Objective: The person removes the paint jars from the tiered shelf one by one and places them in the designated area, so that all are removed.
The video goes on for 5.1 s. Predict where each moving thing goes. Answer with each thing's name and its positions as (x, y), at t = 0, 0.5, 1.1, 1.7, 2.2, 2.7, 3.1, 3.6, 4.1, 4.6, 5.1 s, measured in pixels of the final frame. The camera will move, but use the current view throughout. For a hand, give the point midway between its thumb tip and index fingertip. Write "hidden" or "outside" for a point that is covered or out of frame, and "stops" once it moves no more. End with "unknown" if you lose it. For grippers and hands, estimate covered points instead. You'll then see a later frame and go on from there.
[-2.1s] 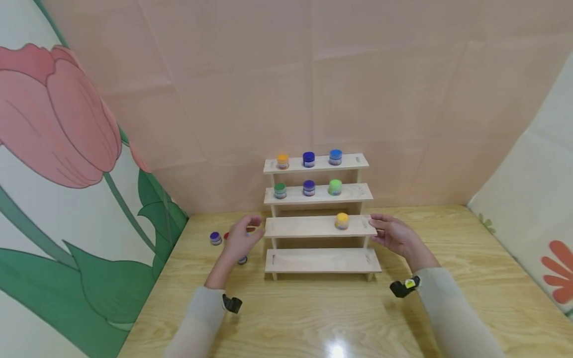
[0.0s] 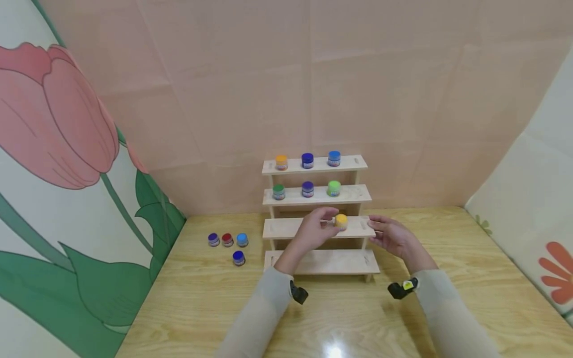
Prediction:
yellow-lidded paint jar: (341, 222) (341, 221) (341, 221) (333, 222) (323, 226) (313, 227) (302, 227) (290, 229) (269, 232) (255, 236) (241, 241)
left hand: (350, 219) (355, 220) (355, 221) (349, 222) (339, 226) (329, 228) (318, 227) (305, 229) (285, 231) (270, 235) (256, 240)

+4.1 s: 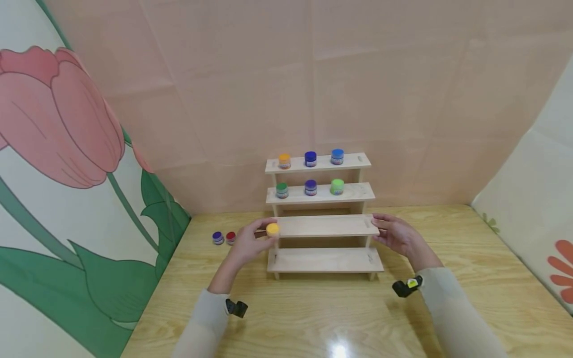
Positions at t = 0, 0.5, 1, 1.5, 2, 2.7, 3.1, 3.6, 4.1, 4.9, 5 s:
yellow-lidded paint jar: (272, 231) (259, 234) (245, 239) (233, 243) (226, 248) (224, 254) stops
left hand: (287, 230) (273, 234) (259, 239) (247, 242) (239, 248) (238, 253) (239, 255) (239, 254) (240, 240) (269, 207) (273, 203)

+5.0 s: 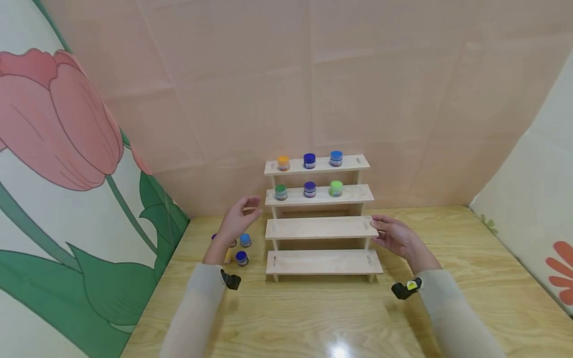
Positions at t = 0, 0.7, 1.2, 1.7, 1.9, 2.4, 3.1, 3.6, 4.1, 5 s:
dark green-lidded paint jar: (280, 192) (280, 192) (281, 191) (280, 191) (278, 190) (265, 196) (246, 209) (229, 222) (220, 230) (211, 243)
left hand: (272, 204) (287, 190) (293, 189) (294, 190) (291, 190) (279, 195) (259, 209) (244, 220) (235, 228) (224, 241)

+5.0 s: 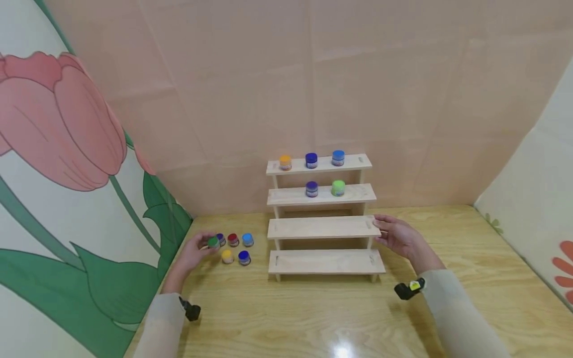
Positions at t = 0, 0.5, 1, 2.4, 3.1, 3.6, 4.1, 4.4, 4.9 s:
dark green-lidded paint jar: (213, 243) (209, 249) stops
left hand: (226, 241) (223, 248) (222, 253) (232, 224) (270, 201) (289, 192) (306, 187) (316, 184) (324, 185)

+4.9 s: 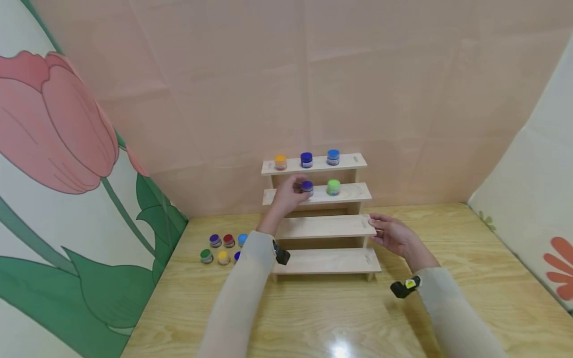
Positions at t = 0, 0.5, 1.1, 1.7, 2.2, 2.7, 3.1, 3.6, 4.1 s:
purple-lidded paint jar: (307, 188) (307, 187) (299, 189) (285, 200) (266, 210) (249, 229) (245, 248) (238, 261) (234, 270)
left hand: (320, 185) (320, 186) (314, 187) (299, 199) (281, 210) (264, 229) (259, 248) (252, 262) (249, 270)

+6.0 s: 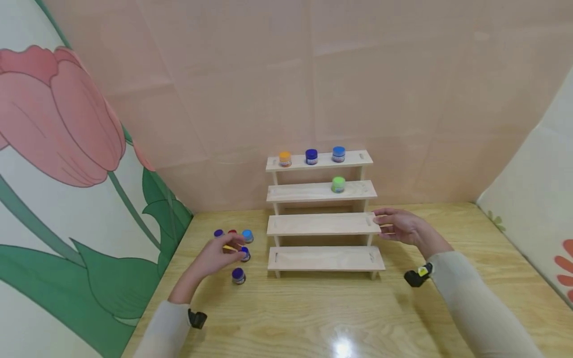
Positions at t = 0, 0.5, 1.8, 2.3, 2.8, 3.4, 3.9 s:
lime green-lidded paint jar: (338, 184) (338, 184) (338, 184) (338, 184) (338, 183) (332, 182) (318, 190)
left hand: (256, 247) (283, 222) (329, 187) (344, 181) (352, 182) (347, 181) (334, 189)

